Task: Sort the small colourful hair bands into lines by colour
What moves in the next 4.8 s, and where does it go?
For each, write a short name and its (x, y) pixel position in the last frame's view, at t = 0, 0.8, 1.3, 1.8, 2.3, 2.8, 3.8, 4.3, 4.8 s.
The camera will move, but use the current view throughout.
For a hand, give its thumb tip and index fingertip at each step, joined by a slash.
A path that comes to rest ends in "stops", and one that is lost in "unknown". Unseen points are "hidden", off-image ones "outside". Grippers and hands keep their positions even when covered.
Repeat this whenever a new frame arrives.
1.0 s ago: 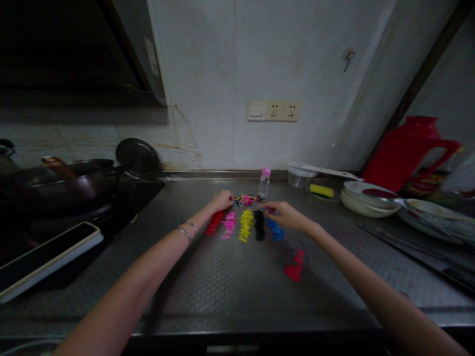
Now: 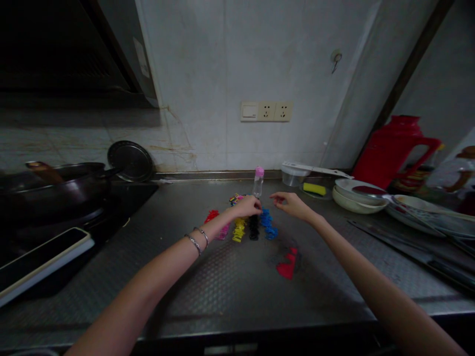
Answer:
small pink hair band: hidden hidden hidden hidden (241, 200) (240, 196) (225, 210) hidden hidden
left hand: (261, 212)/(262, 212) (213, 199)/(214, 201) (213, 199)/(214, 201) (213, 199)/(214, 202) (213, 199)/(214, 201) (213, 199)/(214, 202) (213, 199)/(214, 202) (217, 202)/(219, 203) (237, 208)/(240, 207)
right hand: (278, 204)/(269, 199) (247, 204)/(244, 204) (243, 204)/(239, 203) (243, 201)/(238, 197) (243, 203)/(237, 198) (245, 200)/(238, 195) (230, 213)/(222, 205) (255, 207)/(248, 203) (259, 209)/(251, 205)

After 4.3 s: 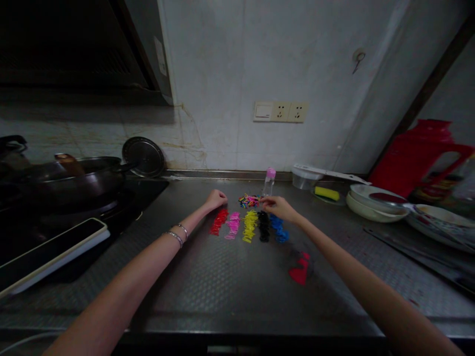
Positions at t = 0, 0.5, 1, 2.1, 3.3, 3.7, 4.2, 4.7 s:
small red hair band: hidden hidden (242, 196) (223, 209) hidden hidden hidden hidden
left hand: (227, 201)/(228, 202) (247, 208)/(250, 208) (242, 197)/(243, 199) (223, 208)/(224, 210) (246, 208)/(245, 208) (244, 205)/(244, 208) (242, 198)/(243, 200) (239, 194)/(239, 197)
right hand: (265, 208)/(258, 203) (269, 211)/(261, 206) (271, 210)/(263, 205) (251, 205)/(247, 199) (267, 215)/(259, 208) (269, 214)/(261, 208) stops

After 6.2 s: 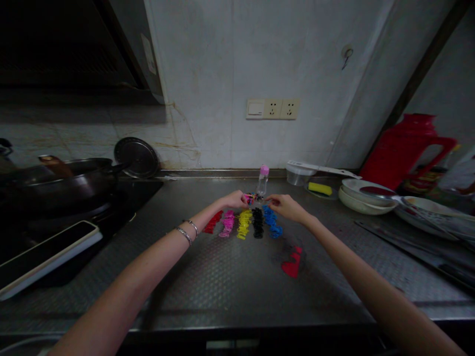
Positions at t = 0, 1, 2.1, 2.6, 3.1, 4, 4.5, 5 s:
left hand: (248, 208)/(243, 211) (217, 193)/(218, 198) (217, 194)/(218, 200) (217, 194)/(218, 199) (216, 194)/(217, 200) (217, 194)/(218, 199) (221, 200)/(222, 201) (224, 198)/(227, 199)
right hand: (271, 205)/(265, 202) (266, 200)/(264, 198) (261, 198)/(262, 200) (266, 199)/(265, 197) (265, 199)/(264, 199) (263, 203)/(260, 206) (263, 205)/(260, 206) (269, 202)/(266, 202)

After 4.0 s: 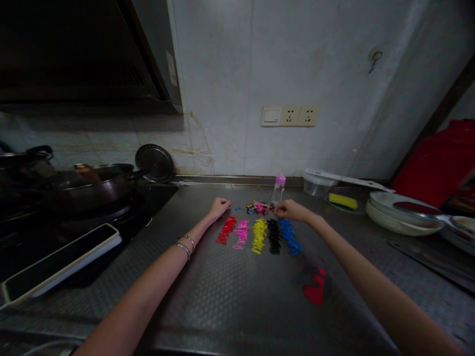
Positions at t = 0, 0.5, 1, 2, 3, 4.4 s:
small blue hair band: (238, 209) (238, 209) (237, 208) (265, 207) hidden hidden
small red hair band: hidden hidden hidden hidden (267, 209) (234, 211)
left hand: (230, 202)/(231, 207) (235, 208)/(235, 208) (238, 206)/(240, 207) (265, 206)/(265, 208) (232, 199)/(233, 200) (227, 202)/(229, 203)
right hand: (279, 214)/(276, 216) (280, 216)/(276, 217) (286, 213)/(282, 213) (292, 214)/(288, 214) (270, 211)/(266, 210) (242, 211)/(235, 208)

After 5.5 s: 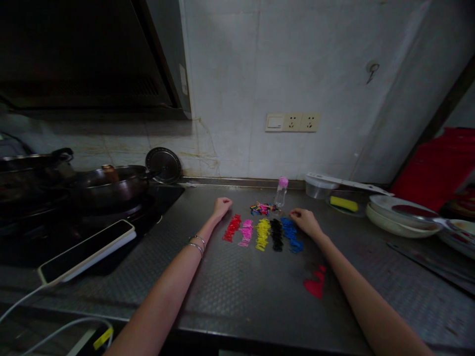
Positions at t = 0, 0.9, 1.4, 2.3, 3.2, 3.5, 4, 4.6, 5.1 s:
small dark hair band: hidden hidden hidden (254, 212) (252, 206) (273, 209) (280, 213) hidden hidden
left hand: (231, 203)/(233, 204) (255, 213)/(253, 213) (255, 214)/(253, 215) (254, 213)/(253, 213) (252, 205)/(253, 206) (271, 209)/(271, 210) (278, 213)/(280, 212) (235, 201)/(235, 202) (231, 200)/(233, 203)

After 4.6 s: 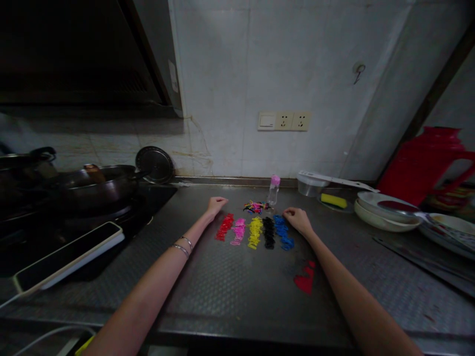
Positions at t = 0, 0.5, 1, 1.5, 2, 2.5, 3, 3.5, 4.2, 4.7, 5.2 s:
small pink hair band: hidden hidden hidden hidden (261, 208) (249, 209) (244, 214) hidden hidden hidden hidden
left hand: (227, 200)/(228, 201) (224, 199)/(226, 202) (224, 199)/(226, 202) (224, 199)/(226, 203) (224, 200)/(226, 204) (226, 201)/(228, 205) (230, 204)/(231, 206) (244, 210)/(246, 210) (261, 212)/(263, 214) (247, 204)/(248, 208) (226, 199)/(228, 201)
right hand: (286, 214)/(283, 215) (285, 215)/(282, 216) (275, 207)/(274, 206) (257, 212)/(260, 212) (261, 208)/(260, 209) (251, 209)/(250, 210) (245, 214)/(244, 214) (262, 204)/(261, 205) (272, 205)/(271, 206) (270, 209)/(268, 208) (262, 209)/(261, 209)

